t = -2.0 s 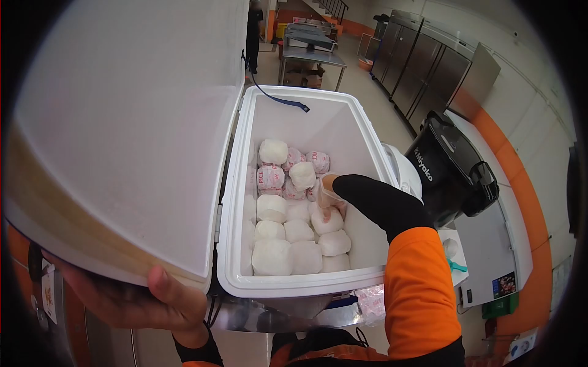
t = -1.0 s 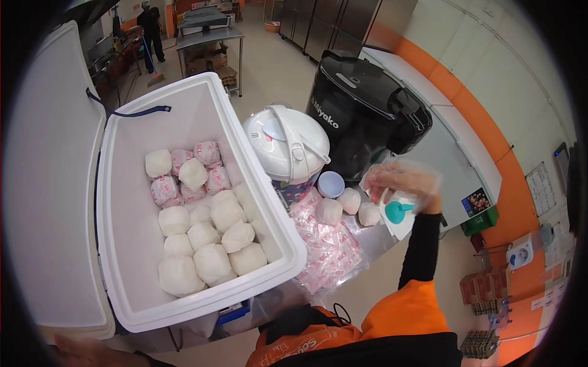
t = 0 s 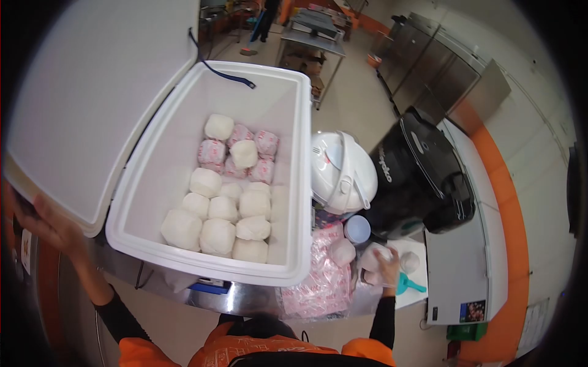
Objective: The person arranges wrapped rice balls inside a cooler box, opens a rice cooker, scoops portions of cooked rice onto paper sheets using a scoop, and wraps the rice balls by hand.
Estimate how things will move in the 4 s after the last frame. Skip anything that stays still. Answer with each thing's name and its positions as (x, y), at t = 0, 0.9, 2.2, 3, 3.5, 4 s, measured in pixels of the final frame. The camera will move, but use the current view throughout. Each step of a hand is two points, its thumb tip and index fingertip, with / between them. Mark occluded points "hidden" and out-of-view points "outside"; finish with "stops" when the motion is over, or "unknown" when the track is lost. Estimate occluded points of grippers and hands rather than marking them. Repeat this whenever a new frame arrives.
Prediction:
cooler box lid: (96, 110) (35, 126) (122, 90) (65, 113) (49, 122) (65, 114)
white wrapped rice ball: (372, 258) (235, 179) (234, 185) stops
white wrapped rice ball: (371, 276) hidden (377, 269) (221, 132) (195, 198) (195, 199)
right hand: (377, 251)/(383, 247) (229, 179)/(238, 171) (369, 271)/(391, 263) (232, 151)/(225, 150) (204, 181)/(205, 181) (233, 160)/(239, 141)

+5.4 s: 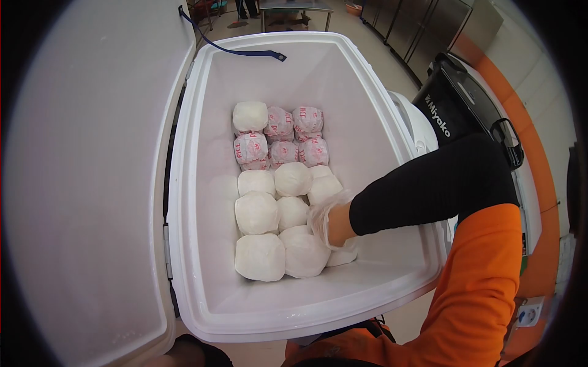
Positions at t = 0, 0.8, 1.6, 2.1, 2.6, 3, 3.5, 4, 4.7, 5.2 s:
cooler box lid: (92, 183) (93, 178) (110, 142) (124, 119) (131, 118) (84, 173) (42, 230) (52, 219) (103, 140) (87, 174)
white wrapped rice ball: hidden hidden hidden hidden (464, 207) (492, 207) (292, 184) (291, 213) (301, 209) (301, 209)
white wrapped rice ball: (414, 216) (414, 216) (414, 216) (414, 216) (414, 216) (414, 216) hidden hidden (418, 219) (447, 205)
right hand: (335, 236)/(331, 231) (340, 243)/(331, 228) (313, 214)/(314, 203) (506, 207)/(486, 184) (458, 204)/(468, 201) (496, 203)/(486, 192) (286, 186)/(288, 180) (276, 220)/(292, 214) (402, 221)/(411, 206) (433, 211)/(441, 190)

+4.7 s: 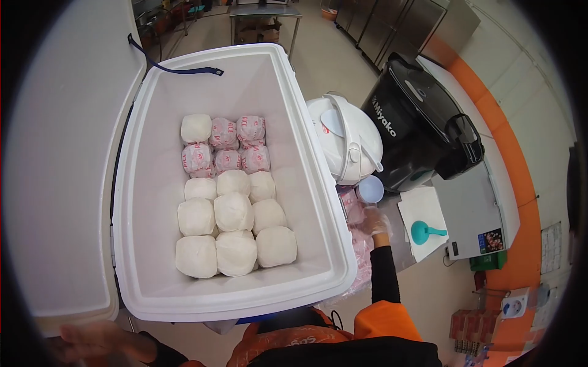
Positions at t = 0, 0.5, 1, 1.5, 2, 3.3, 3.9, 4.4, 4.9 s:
cooler box lid: (64, 165) (57, 187) (37, 208) (38, 216) (45, 194) (280, 155) (226, 129) (218, 134) (218, 134)
white wrapped rice ball: (367, 220) (384, 206) (177, 200) (172, 226) (177, 222) hidden hidden hidden hidden
right hand: (353, 223)/(363, 208) (374, 213)/(384, 191) (166, 193)/(188, 192) (164, 231)/(200, 224) (177, 230)/(193, 216) (453, 324)/(443, 321) (444, 282)/(441, 283) (456, 243)/(456, 241) (503, 148)/(500, 139)

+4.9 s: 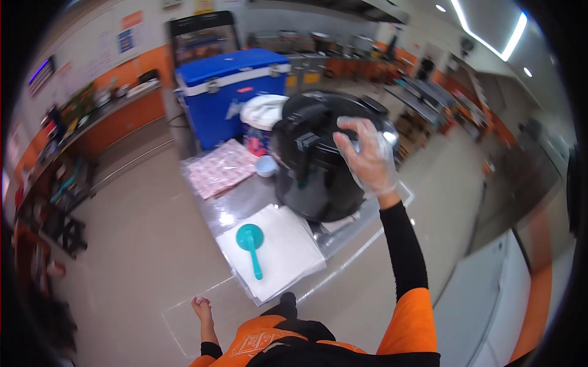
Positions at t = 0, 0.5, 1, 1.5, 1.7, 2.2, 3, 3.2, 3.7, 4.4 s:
black rice cooker lid: (333, 128) (330, 128) (339, 124) (401, 74) stops
teal rice scoop: (251, 243) (251, 243) (251, 243) (251, 243) (251, 243) (249, 240) (385, 83) (342, 109) (309, 145) (327, 146)
left hand: (204, 298)/(194, 295) (207, 315)/(199, 316) (256, 340)/(251, 341) (296, 334)/(291, 339) (265, 309)/(255, 314) (256, 254)/(248, 257) (372, 137)/(369, 141) (296, 214)/(288, 204) (306, 237)/(292, 221) (314, 208)/(307, 199)
right hand: (342, 141)/(349, 132) (285, 121)/(306, 118) (306, 83)/(313, 86) (371, 39)/(362, 39) (378, 48)/(370, 47) (407, 58)/(402, 56) (391, 82)/(370, 90) (361, 105)/(358, 102) (317, 136)/(314, 129) (343, 136)/(339, 134)

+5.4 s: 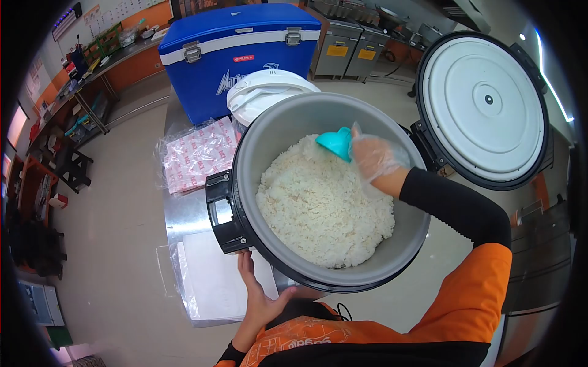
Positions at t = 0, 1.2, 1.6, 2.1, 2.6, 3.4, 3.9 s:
teal rice scoop: (338, 143) (337, 167) (336, 174) (306, 230) (300, 237) (326, 190) (237, 261)
portion of cooked rice: hidden hidden hidden hidden hidden (280, 179) (215, 267)
left hand: (296, 288)/(246, 250) (305, 291)/(255, 253) (308, 290)/(258, 256) (316, 287)/(260, 257) (318, 287)/(262, 257) (220, 304)/(199, 277) (215, 307)/(189, 279)
right hand: (358, 152)/(354, 130) (361, 170)/(360, 164) (356, 180)/(358, 170) (344, 247)/(328, 216) (328, 257)/(334, 256) (313, 249)/(303, 256) (230, 286)/(233, 267)

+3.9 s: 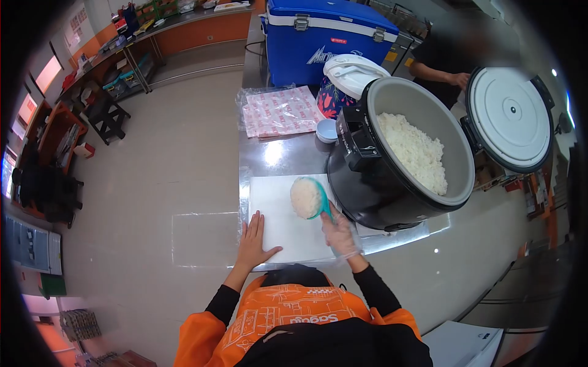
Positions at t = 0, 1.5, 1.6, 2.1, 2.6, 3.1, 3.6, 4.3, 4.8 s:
teal rice scoop: (317, 201) (417, 163) (411, 168) (427, 178) stops
white wrapping paper sheet: (288, 220) (293, 214) (293, 215) (292, 210) (291, 209) (292, 206) (297, 210) (291, 215) (289, 216)
portion of cooked rice: (305, 197) (292, 213) (292, 213) (292, 213) (291, 213) (293, 212) (298, 214) (292, 217) (289, 217)
left hand: (280, 249)/(261, 215) (288, 252)/(284, 250) (288, 249)/(284, 247) (277, 223)/(275, 214) (274, 211)/(268, 198) (280, 202)/(274, 190) (283, 202)/(285, 198) (277, 224)/(279, 222) (274, 225)/(270, 215)
right hand: (319, 216)/(323, 200) (428, 169)/(433, 163) (425, 171)/(432, 167) (313, 221)/(316, 217) (309, 206)/(311, 200) (309, 211)/(309, 201) (294, 225)/(292, 210) (303, 216)/(305, 212) (308, 209)/(303, 192)

